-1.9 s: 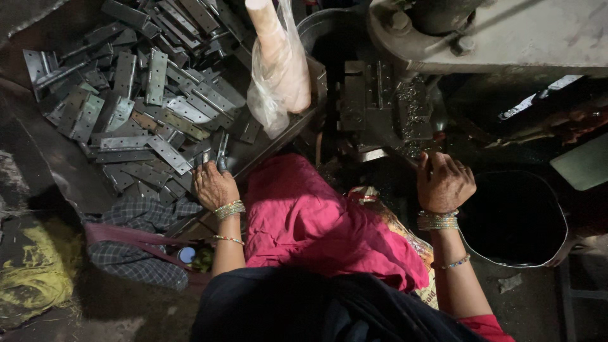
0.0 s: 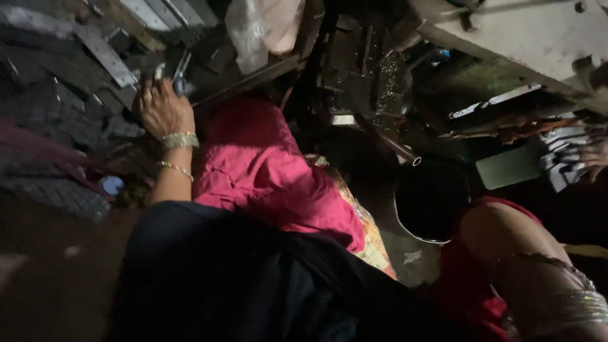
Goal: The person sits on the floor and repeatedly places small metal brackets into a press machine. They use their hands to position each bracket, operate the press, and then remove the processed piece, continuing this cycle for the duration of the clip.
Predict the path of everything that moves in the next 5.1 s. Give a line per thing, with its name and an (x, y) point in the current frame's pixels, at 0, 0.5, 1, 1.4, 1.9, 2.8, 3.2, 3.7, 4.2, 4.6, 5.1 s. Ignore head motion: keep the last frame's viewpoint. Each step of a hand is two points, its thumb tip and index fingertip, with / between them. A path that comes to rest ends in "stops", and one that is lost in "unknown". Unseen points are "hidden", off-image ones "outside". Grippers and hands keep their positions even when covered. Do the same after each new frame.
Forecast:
small stack of metal hinge brackets: (173, 76) (181, 70) (183, 62) (183, 62) (182, 58) (181, 62) (179, 63) (180, 63) (180, 64) (178, 62) (170, 53)
metal pipe press lever: (394, 144) (394, 144) (394, 144) (394, 144) (392, 117) (390, 122) (390, 122) (391, 124) (388, 128) (386, 126) (384, 121)
left hand: (175, 90)/(167, 81) (184, 86)/(174, 76) (184, 78)/(174, 66) (183, 80)/(172, 68) (186, 76)/(176, 67) (183, 79)/(175, 69) (183, 81)/(174, 70) (183, 83)/(175, 70) (183, 86)/(174, 73) (182, 79)/(171, 68) (175, 72)/(163, 59)

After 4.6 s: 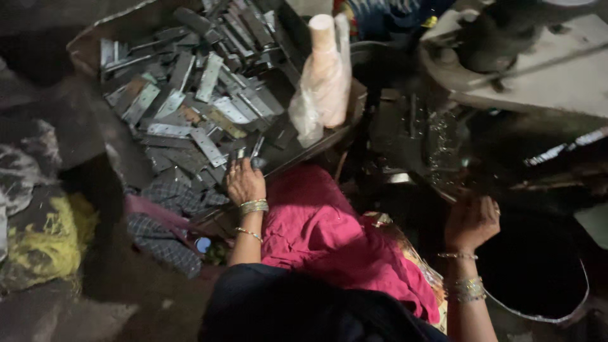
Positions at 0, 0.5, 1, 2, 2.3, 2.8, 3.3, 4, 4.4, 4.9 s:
small stack of metal hinge brackets: (252, 153) (246, 147) (245, 146) (258, 153) (257, 152) (252, 152) (250, 152) (251, 156) (251, 153) (272, 201)
metal pipe press lever: (441, 193) (438, 187) (443, 189) (453, 195) (453, 195) (453, 195) (453, 195) (453, 195) (453, 195) hidden
left hand: (254, 166)/(247, 158) (249, 161)/(241, 151) (250, 163)/(241, 150) (252, 165)/(251, 151) (252, 163)/(249, 150) (250, 164)/(246, 150) (247, 163)/(244, 149) (245, 166)/(245, 151) (241, 162)/(243, 149) (231, 229)/(228, 217)
right hand: (464, 191)/(464, 197) (468, 175)/(463, 172) (477, 175)/(474, 171) (308, 201)/(301, 203) (308, 200)/(302, 205) (304, 200)/(299, 204) (301, 201)/(296, 203) (299, 207)/(294, 208) (288, 220)/(285, 214) (306, 187)/(288, 199)

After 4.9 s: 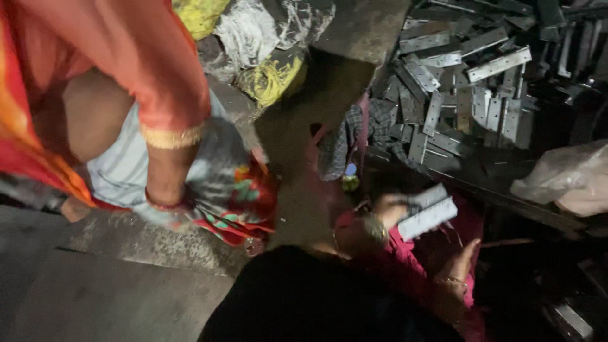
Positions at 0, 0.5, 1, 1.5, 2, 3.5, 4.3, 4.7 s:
small stack of metal hinge brackets: (425, 212) (423, 246) (425, 259) (441, 254) (424, 254) hidden (473, 226) outside
left hand: (377, 195)/(384, 186) (136, 187)/(133, 175) (114, 258)/(108, 249) (343, 240)/(346, 230) (406, 251)/(411, 245) unknown
right hand: (466, 235)/(439, 225) (450, 244)/(432, 242) (452, 248)/(438, 241) (462, 248)/(440, 244) (452, 247)/(432, 243) outside outside outside

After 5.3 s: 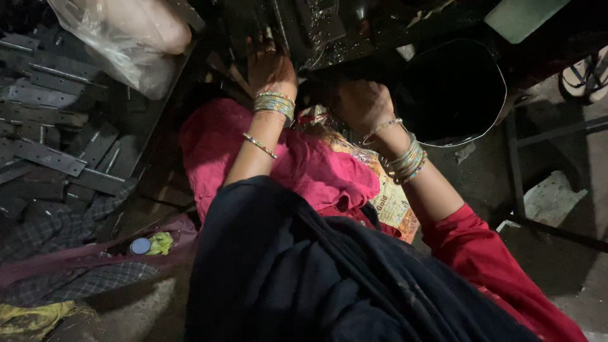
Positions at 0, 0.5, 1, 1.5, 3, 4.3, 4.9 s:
small stack of metal hinge brackets: (267, 40) (261, 32) (262, 16) hidden (262, 42) (254, 29) (251, 6)
metal pipe press lever: (323, 89) (321, 89) (322, 88) (323, 87) (318, 68) (323, 110) (322, 90)
left hand: (287, 57)/(270, 33) (280, 45)/(265, 22) (277, 25)/(270, 11) (263, 9)/outside (293, 75)/(278, 48) (275, 53)/(268, 32) (269, 24)/(262, 1)
right hand: (343, 102)/(349, 99) (347, 111)/(354, 103) (344, 111)/(356, 108) (344, 109)/(351, 105) (329, 62)/(348, 59) (335, 116)/(335, 115) (346, 110)/(344, 96)

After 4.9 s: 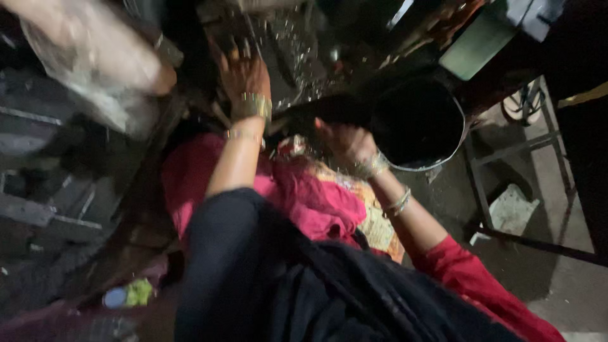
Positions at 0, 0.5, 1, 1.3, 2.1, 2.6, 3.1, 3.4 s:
metal pipe press lever: (309, 119) (310, 123) (324, 100) (317, 101) (309, 112) (299, 104) (306, 129) (306, 141)
small stack of metal hinge brackets: hidden hidden hidden hidden (228, 124) (256, 94) (236, 78) (245, 82)
left hand: (257, 59)/(249, 39) (257, 62)/(250, 49) (192, 128)/(177, 112) (55, 122)/(20, 109) (209, 137)/(200, 116) (271, 118)/(264, 109) (259, 91)/(246, 70) (265, 86)/(257, 77)
right hand: (333, 137)/(330, 124) (329, 137)/(342, 138) (327, 59)/(341, 72) (318, 65)/(336, 76) (315, 86)/(331, 88) (305, 96)/(321, 97) (324, 139)/(319, 126) (324, 146)/(309, 131)

